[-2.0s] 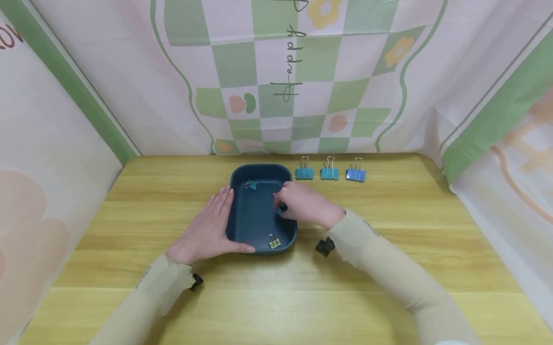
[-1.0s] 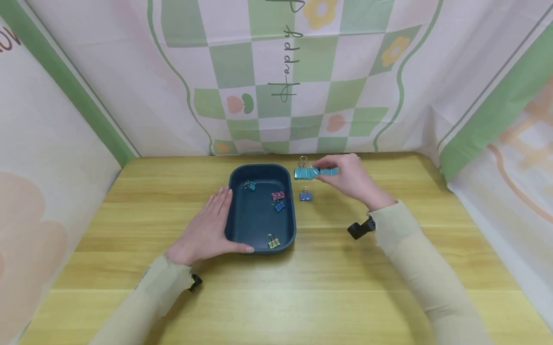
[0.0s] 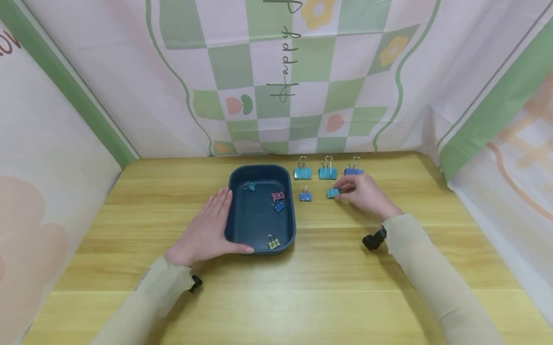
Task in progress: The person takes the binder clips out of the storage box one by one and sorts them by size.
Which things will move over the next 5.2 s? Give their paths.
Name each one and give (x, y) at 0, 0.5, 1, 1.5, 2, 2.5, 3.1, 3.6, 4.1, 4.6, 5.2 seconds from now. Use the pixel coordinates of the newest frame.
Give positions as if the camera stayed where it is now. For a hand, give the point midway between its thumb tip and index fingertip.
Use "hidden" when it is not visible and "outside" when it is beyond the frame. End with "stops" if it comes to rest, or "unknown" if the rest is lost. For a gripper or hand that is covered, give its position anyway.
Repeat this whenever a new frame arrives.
pink binder clip: (277, 196) (277, 196) (277, 196) (277, 196) (277, 196) (277, 196) (276, 196) (274, 199) (262, 205) (255, 224) (254, 226)
right hand: (346, 193) (347, 192) (341, 181) (317, 177) (294, 193) (287, 193) (287, 196) (286, 196) (273, 201) (263, 211) (263, 223)

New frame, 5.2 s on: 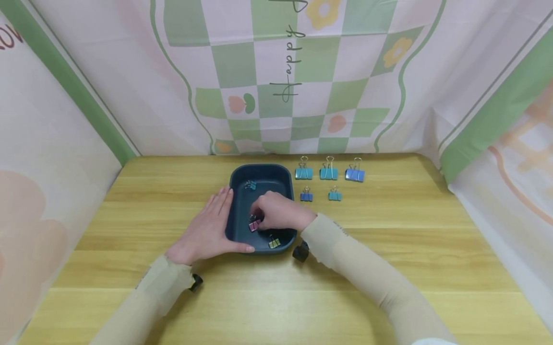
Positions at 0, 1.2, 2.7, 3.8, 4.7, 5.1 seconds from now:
pink binder clip: (255, 225) (255, 213) (344, 173) (359, 193) stops
right hand: (264, 223) (267, 215) (358, 175) (371, 196) (332, 181) (297, 199)

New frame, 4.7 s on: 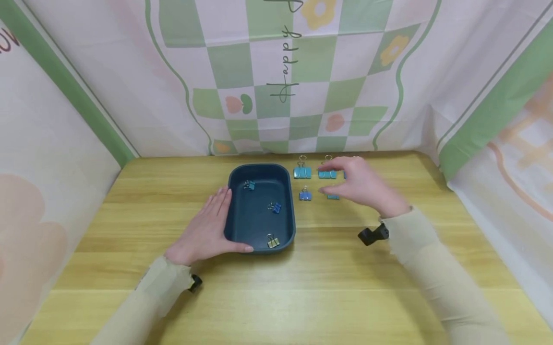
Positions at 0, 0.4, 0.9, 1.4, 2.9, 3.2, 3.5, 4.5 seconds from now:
small yellow binder clip: (273, 242) (273, 242) (273, 242) (271, 243) (266, 232) (265, 230) (263, 226) (291, 190)
right hand: (330, 181) (296, 200) (278, 226) (279, 236) (279, 232) (279, 233) (276, 229) (306, 192)

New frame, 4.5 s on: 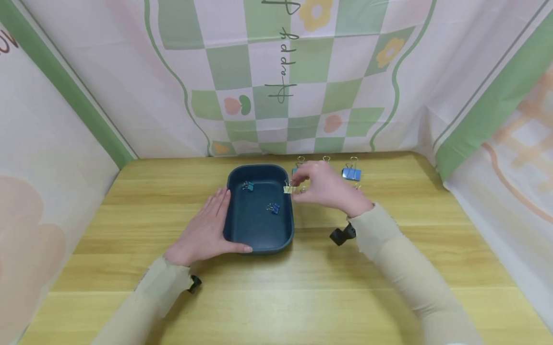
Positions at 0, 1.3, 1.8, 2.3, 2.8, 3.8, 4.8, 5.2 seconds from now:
small yellow binder clip: (289, 190) (305, 216) stops
small blue binder clip: (275, 209) (275, 209) (275, 209) (275, 209) (275, 209) (260, 213) (261, 227) (261, 220)
right hand: (304, 191) (320, 219) (315, 204) (293, 193) (281, 205) (266, 219) (270, 232) (271, 224)

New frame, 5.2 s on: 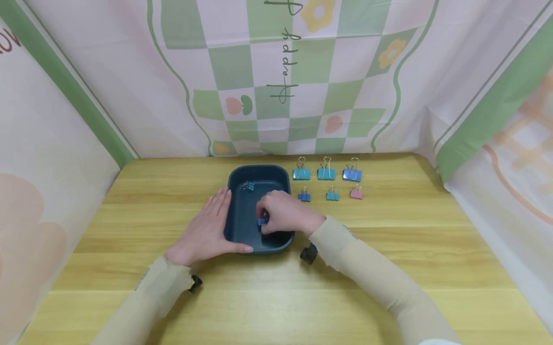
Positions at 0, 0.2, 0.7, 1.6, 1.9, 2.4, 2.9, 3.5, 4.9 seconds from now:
small blue binder clip: (262, 220) (266, 212) (289, 189) (328, 183) (332, 194) (341, 214) stops
right hand: (272, 224) (276, 215) (299, 192) (337, 186) (342, 197) (351, 217) (349, 215) (347, 194) (285, 184)

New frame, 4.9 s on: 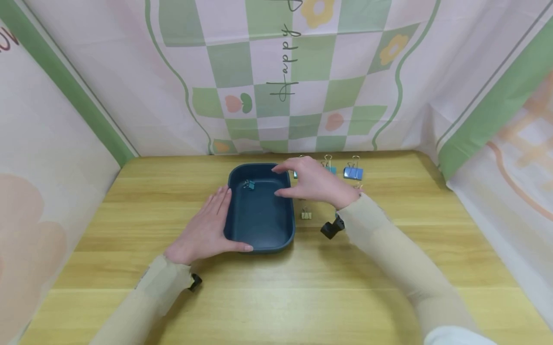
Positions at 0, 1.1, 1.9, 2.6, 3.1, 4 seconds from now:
small teal binder clip: (251, 185) (251, 185) (251, 193) (248, 190) (262, 171) (344, 196)
right hand: (286, 183) (258, 179) (264, 192) (262, 191) (277, 173) (358, 198)

